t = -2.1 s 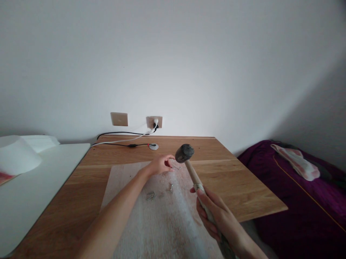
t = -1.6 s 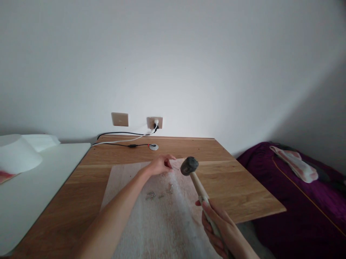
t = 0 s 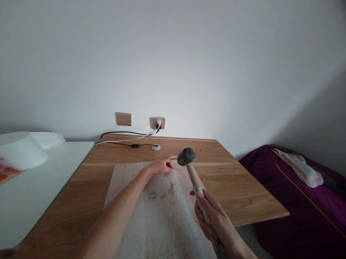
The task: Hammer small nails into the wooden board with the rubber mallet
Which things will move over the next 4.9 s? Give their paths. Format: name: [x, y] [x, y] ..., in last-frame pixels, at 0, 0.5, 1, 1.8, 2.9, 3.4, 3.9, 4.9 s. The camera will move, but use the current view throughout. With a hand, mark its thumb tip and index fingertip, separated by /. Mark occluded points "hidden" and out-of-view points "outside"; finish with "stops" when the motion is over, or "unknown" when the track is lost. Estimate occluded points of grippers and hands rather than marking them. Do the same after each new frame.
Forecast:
rubber mallet with wooden handle: [198, 187] [198, 203] [196, 185] [200, 193] [202, 193] [196, 191] [202, 209] [201, 209]
left hand: [174, 173]/[178, 160] [173, 163]/[174, 157] [173, 158]/[172, 156] [171, 157]/[171, 154] [171, 156]/[171, 154] [171, 156]/[171, 154] [168, 159]/[169, 160] [165, 173]/[165, 173]
right hand: [197, 191]/[192, 194] [196, 205]/[196, 215] [195, 189]/[191, 192] [199, 197]/[196, 199] [200, 196]/[196, 198] [191, 193]/[189, 198] [202, 213]/[198, 221] [199, 212]/[197, 220]

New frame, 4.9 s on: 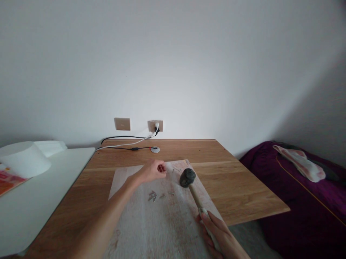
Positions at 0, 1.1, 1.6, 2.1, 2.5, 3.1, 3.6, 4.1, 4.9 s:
rubber mallet with wooden handle: [201, 209] [203, 208] [202, 209] [189, 187] [188, 193] [191, 188] [193, 204] [187, 191] [196, 186]
left hand: [165, 175]/[164, 175] [166, 173]/[167, 173] [165, 174]/[168, 173] [166, 174]/[169, 164] [166, 175]/[169, 163] [166, 174]/[170, 163] [165, 174]/[169, 162] [166, 174]/[170, 160] [158, 165]/[161, 157]
right hand: [199, 211]/[198, 219] [199, 211]/[196, 217] [199, 211]/[196, 218] [188, 192]/[186, 195] [186, 196]/[186, 200] [188, 192]/[187, 195] [191, 207]/[190, 211] [185, 195]/[184, 199] [194, 191]/[192, 191]

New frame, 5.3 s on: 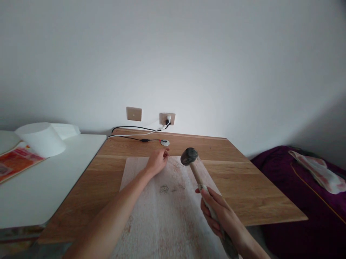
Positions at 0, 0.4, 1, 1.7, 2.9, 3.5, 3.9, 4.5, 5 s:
rubber mallet with wooden handle: [201, 184] [204, 200] [195, 187] [208, 183] [205, 204] [205, 203] [205, 204] [205, 203] [200, 191]
left hand: [165, 157]/[169, 151] [166, 157]/[171, 153] [166, 158]/[170, 154] [166, 157]/[170, 154] [179, 194]/[180, 189] [168, 160]/[168, 159] [170, 164]/[169, 163] stops
right hand: [198, 187]/[196, 192] [202, 202]/[200, 207] [193, 190]/[193, 198] [206, 188]/[201, 189] [203, 206]/[199, 211] [203, 206]/[199, 210] [204, 206]/[199, 210] [204, 205]/[200, 211] [198, 194]/[197, 202]

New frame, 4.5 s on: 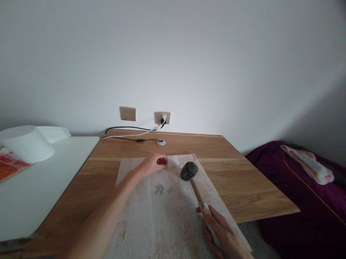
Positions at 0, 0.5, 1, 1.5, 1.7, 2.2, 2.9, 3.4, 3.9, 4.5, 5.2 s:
rubber mallet with wooden handle: [202, 202] [196, 191] [187, 188] [192, 191] [195, 201] [184, 186] [194, 195] [189, 186] [195, 193] [192, 191] [184, 185]
left hand: [166, 167]/[166, 167] [166, 167]/[166, 165] [164, 168]/[169, 161] stops
right hand: [201, 205]/[198, 210] [195, 195]/[194, 202] [184, 193]/[186, 202] [190, 194]/[189, 199] [193, 205]/[193, 209] [181, 189]/[185, 201] [193, 199]/[192, 204] [186, 191]/[188, 202] [193, 198]/[192, 202] [191, 196]/[190, 200] [182, 189]/[185, 199]

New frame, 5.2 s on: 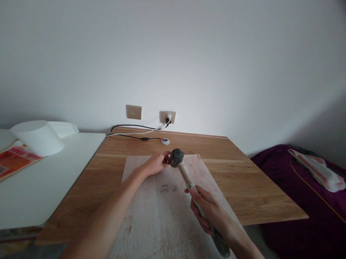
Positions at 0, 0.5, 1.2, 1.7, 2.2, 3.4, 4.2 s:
rubber mallet with wooden handle: [190, 183] [199, 197] [195, 185] [200, 193] [189, 187] hidden [197, 194]
left hand: [168, 166]/[174, 159] [167, 165]/[175, 156] [161, 153]/[165, 147] [161, 152]/[165, 147] stops
right hand: [189, 188]/[190, 197] [198, 200]/[197, 207] [194, 190]/[191, 195] [200, 197]/[196, 199] [187, 187]/[185, 194] unknown

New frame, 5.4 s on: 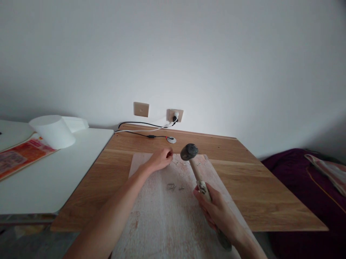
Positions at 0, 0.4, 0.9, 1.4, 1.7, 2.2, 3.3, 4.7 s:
rubber mallet with wooden handle: [201, 182] [218, 184] [211, 187] [205, 188] [206, 189] [220, 192] [213, 199] [215, 201]
small metal nail: hidden hidden hidden hidden [170, 182] [168, 165] [163, 163] [170, 163]
left hand: [169, 157]/[172, 159] [170, 158]/[172, 160] [167, 179]/[172, 178] [169, 186]/[172, 188] [166, 183]/[169, 183] [165, 168]/[170, 166] [163, 163]/[165, 162] [167, 165]/[171, 164]
right hand: [193, 189]/[198, 198] [210, 192]/[219, 206] [207, 192]/[218, 203] [204, 196]/[212, 206] [206, 199]/[210, 203] [205, 183]/[214, 194] [199, 187]/[200, 193] [202, 190]/[204, 197]

